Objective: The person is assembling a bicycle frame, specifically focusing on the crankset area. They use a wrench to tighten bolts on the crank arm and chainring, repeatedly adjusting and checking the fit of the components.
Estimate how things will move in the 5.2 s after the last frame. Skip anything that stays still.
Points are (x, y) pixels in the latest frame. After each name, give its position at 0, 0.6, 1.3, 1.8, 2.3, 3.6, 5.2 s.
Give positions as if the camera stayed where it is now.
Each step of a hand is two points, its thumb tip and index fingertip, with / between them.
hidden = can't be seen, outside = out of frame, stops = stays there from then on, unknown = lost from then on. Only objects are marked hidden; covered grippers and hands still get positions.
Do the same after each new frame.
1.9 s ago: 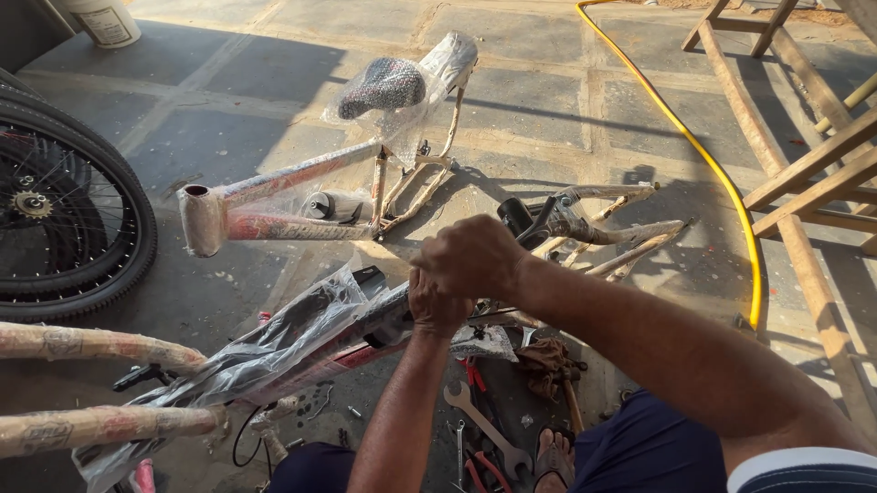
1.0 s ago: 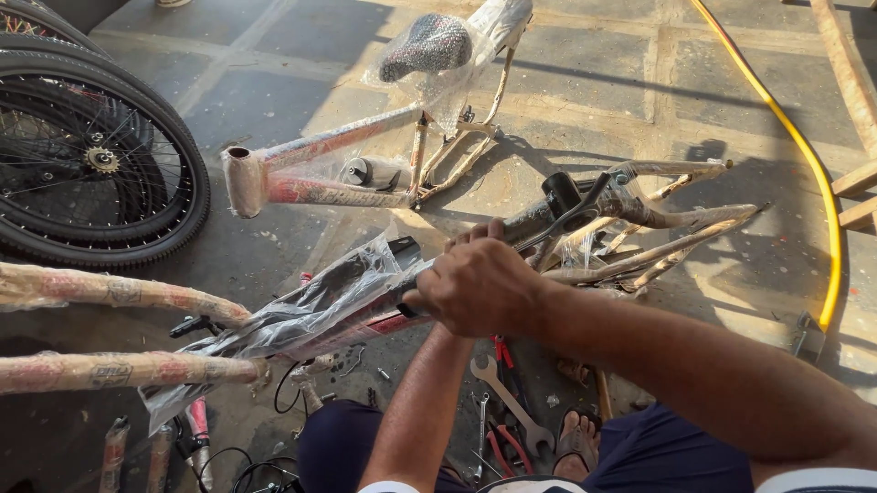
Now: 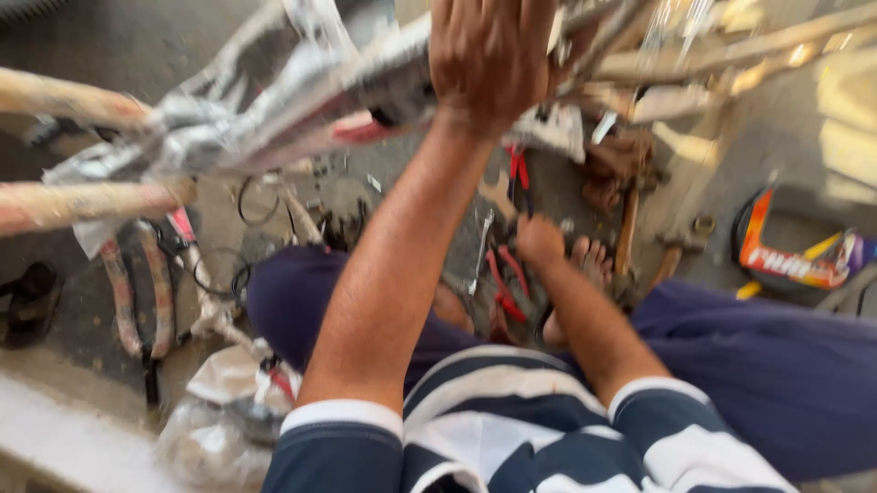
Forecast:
large open-ended steel wrench: (518, 223) (548, 265) hidden hidden hidden hidden hidden
black and red bicycle frame with wrapped fork: (397, 75) (356, 84) (347, 130) (346, 121) (342, 117) (346, 120) hidden
left hand: (579, 19)/outside outside outside outside outside outside unknown
right hand: (520, 227)/(526, 218) (557, 230)/(557, 203) outside outside outside outside (717, 242)/(709, 164)

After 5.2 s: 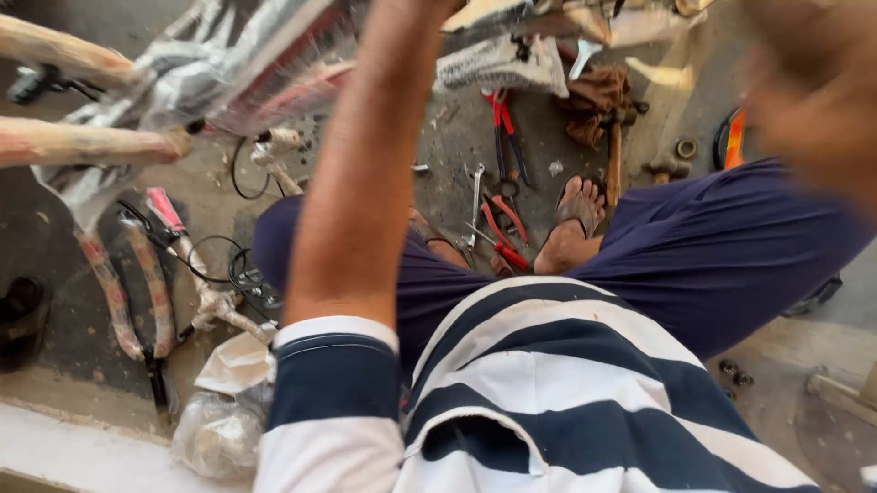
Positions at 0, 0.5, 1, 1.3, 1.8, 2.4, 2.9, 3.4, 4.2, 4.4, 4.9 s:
large open-ended steel wrench: hidden (500, 152) (481, 164) (484, 168) (564, 83) outside (568, 86) (594, 93) outside outside outside
right hand: (709, 121)/(695, 42) (500, 186)/(507, 164) (477, 178)/(488, 163) (482, 175)/(480, 170) (568, 72)/(550, 99) outside (587, 71)/(556, 103) (578, 77)/(581, 70) outside outside outside

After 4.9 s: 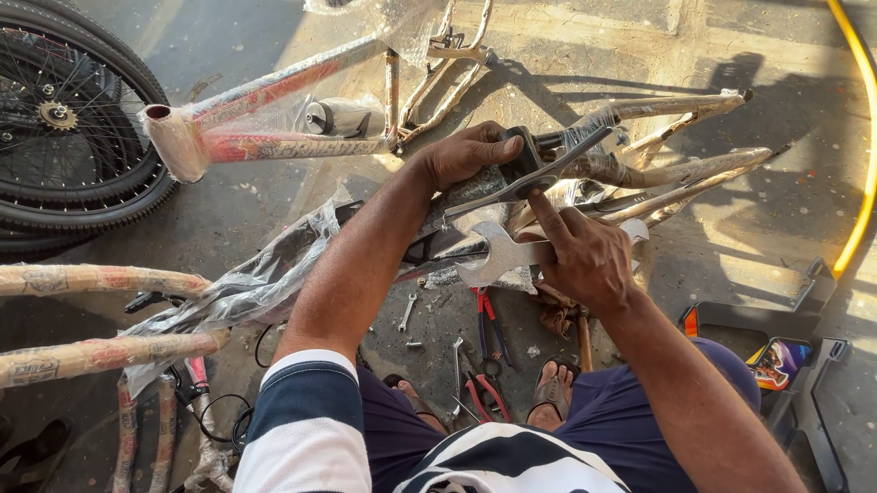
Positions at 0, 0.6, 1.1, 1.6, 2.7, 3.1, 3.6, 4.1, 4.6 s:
large open-ended steel wrench: (545, 252) (544, 248) (545, 250) (550, 252) (555, 260) (554, 260) (549, 259) (549, 250) (563, 310)
black and red bicycle frame with wrapped fork: (425, 236) (429, 236) (429, 237) (429, 236) (433, 237) (438, 238) (434, 239) (423, 251) (445, 263)
left hand: (515, 143)/(528, 172) (517, 143)/(528, 174) (516, 145)/(528, 175) (516, 141)/(526, 175) (512, 144)/(528, 172) (515, 142)/(528, 173) (509, 145)/(531, 170) (515, 145)/(533, 166) (504, 128)/(527, 142)
right hand: (540, 249)/(538, 190) (542, 243)/(538, 185) (552, 235)/(538, 186) (549, 250)/(541, 190) (547, 247)/(550, 212) (547, 258)/(550, 201) (550, 258)/(541, 203) (536, 243)/(533, 213) (548, 310)/(551, 282)

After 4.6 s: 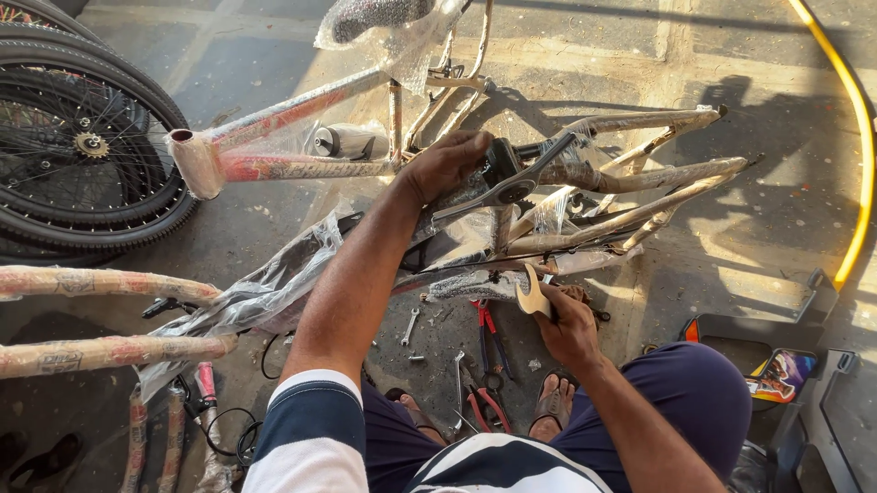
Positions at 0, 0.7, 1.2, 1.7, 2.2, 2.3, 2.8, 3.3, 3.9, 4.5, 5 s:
large open-ended steel wrench: (551, 310) (557, 241) (564, 246) (562, 293) (562, 291) (561, 289) (564, 291) (558, 277) (488, 244) (481, 242) (475, 254)
dark metal crank arm: (521, 183) (521, 183) (521, 183) (521, 183) (521, 183) (521, 183) (521, 183) (521, 183) (521, 183) (521, 183) (541, 170)
black and red bicycle frame with wrapped fork: (422, 240) (394, 242) stops
left hand: (485, 135)/(509, 150) (388, 151)/(433, 168) (382, 147)/(429, 158) (516, 251)/(513, 196) (488, 236)/(511, 185) (492, 242)/(507, 187) (569, 275)/(508, 199) (586, 278)/(547, 203) (507, 223)/(484, 157) (511, 210)/(483, 141) (583, 133)/(597, 159)
right hand: (536, 310)/(538, 283) (556, 222)/(519, 198) (560, 229)/(537, 203) (556, 277)/(534, 272) (553, 280)/(529, 274) (553, 280)/(529, 275) (550, 285)/(539, 291) (547, 287)/(535, 285) (503, 232)/(484, 237) (491, 226)/(462, 236) (493, 238)/(464, 248)

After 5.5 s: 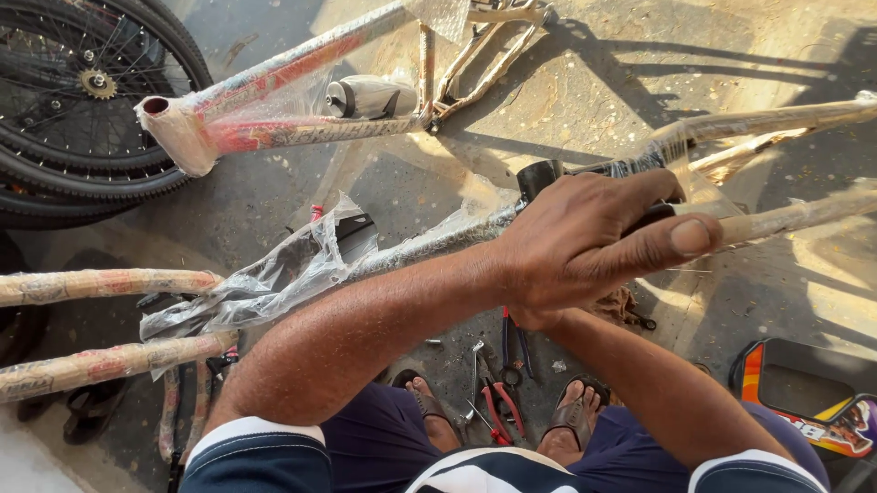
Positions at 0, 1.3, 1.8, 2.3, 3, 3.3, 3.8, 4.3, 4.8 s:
dark metal crank arm: (655, 215) (563, 230) (551, 233) (541, 231) (525, 233) (552, 231) (537, 235) (526, 232) (545, 210)
black and red bicycle frame with wrapped fork: (418, 249) (393, 265) (375, 267) (373, 263) (371, 253) (387, 262) (382, 259) (390, 257) (391, 265)
left hand: (673, 245)/(645, 254) (559, 268)/(553, 172) (549, 276)/(555, 182) (537, 261)/(542, 184) (538, 252)/(542, 179) (563, 251)/(569, 177) (552, 256)/(556, 180) (556, 253)/(559, 178) (531, 285)/(480, 189)
right hand: (512, 279)/(494, 273) (507, 268)/(487, 264) (488, 282)/(468, 289) (485, 300)/(464, 288) (535, 279)/(513, 294) (568, 263)/(543, 287) (548, 274)/(534, 293) (581, 257)/(572, 278) (542, 288)/(546, 298)

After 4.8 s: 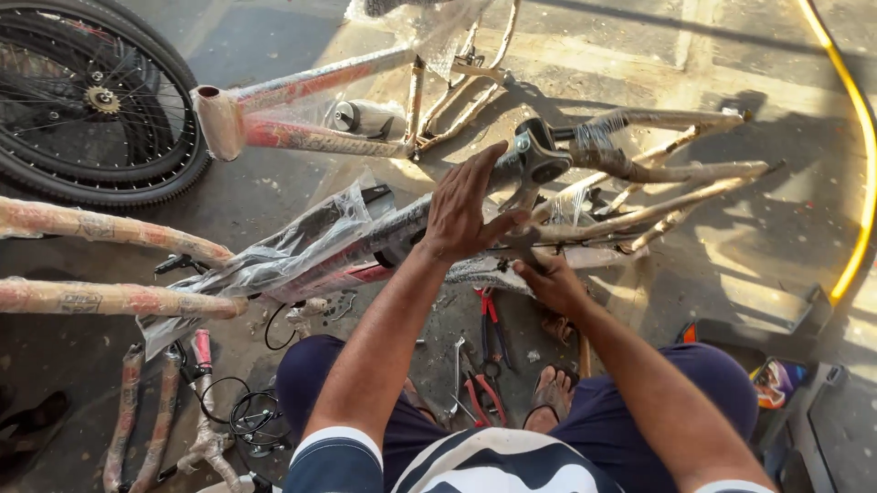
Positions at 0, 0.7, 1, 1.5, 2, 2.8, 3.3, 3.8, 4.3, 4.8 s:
large open-ended steel wrench: (529, 255) (485, 354) (485, 354) (485, 354) (485, 354) (485, 354) (485, 354) (478, 357) (473, 351) (543, 286)
dark metal crank arm: (541, 153) (541, 153) (534, 141) (553, 139) (563, 149) (555, 155) (549, 167) (562, 159) (574, 152) (574, 152)
black and red bicycle frame with wrapped fork: (408, 230) (414, 225) (416, 222) (415, 224) (410, 229) (406, 223) (397, 224) (397, 230) (412, 217) (417, 213)
left hand: (529, 217)/(496, 145) (517, 191)/(499, 143) (516, 190)/(498, 142) (503, 183)/(505, 139) (512, 199)/(502, 144) (514, 193)/(494, 152) (508, 194)/(496, 144) (524, 206)/(499, 171) (523, 203)/(486, 133) (525, 213)/(495, 123)
right hand: (519, 273)/(521, 285) (548, 216)/(570, 199) (517, 132)/(540, 109) (543, 133)/(549, 114) (549, 154)/(605, 65) (550, 158)/(569, 137) (560, 148)/(551, 133) (477, 351)/(479, 350) (479, 359)/(479, 349) (533, 299)/(527, 296)

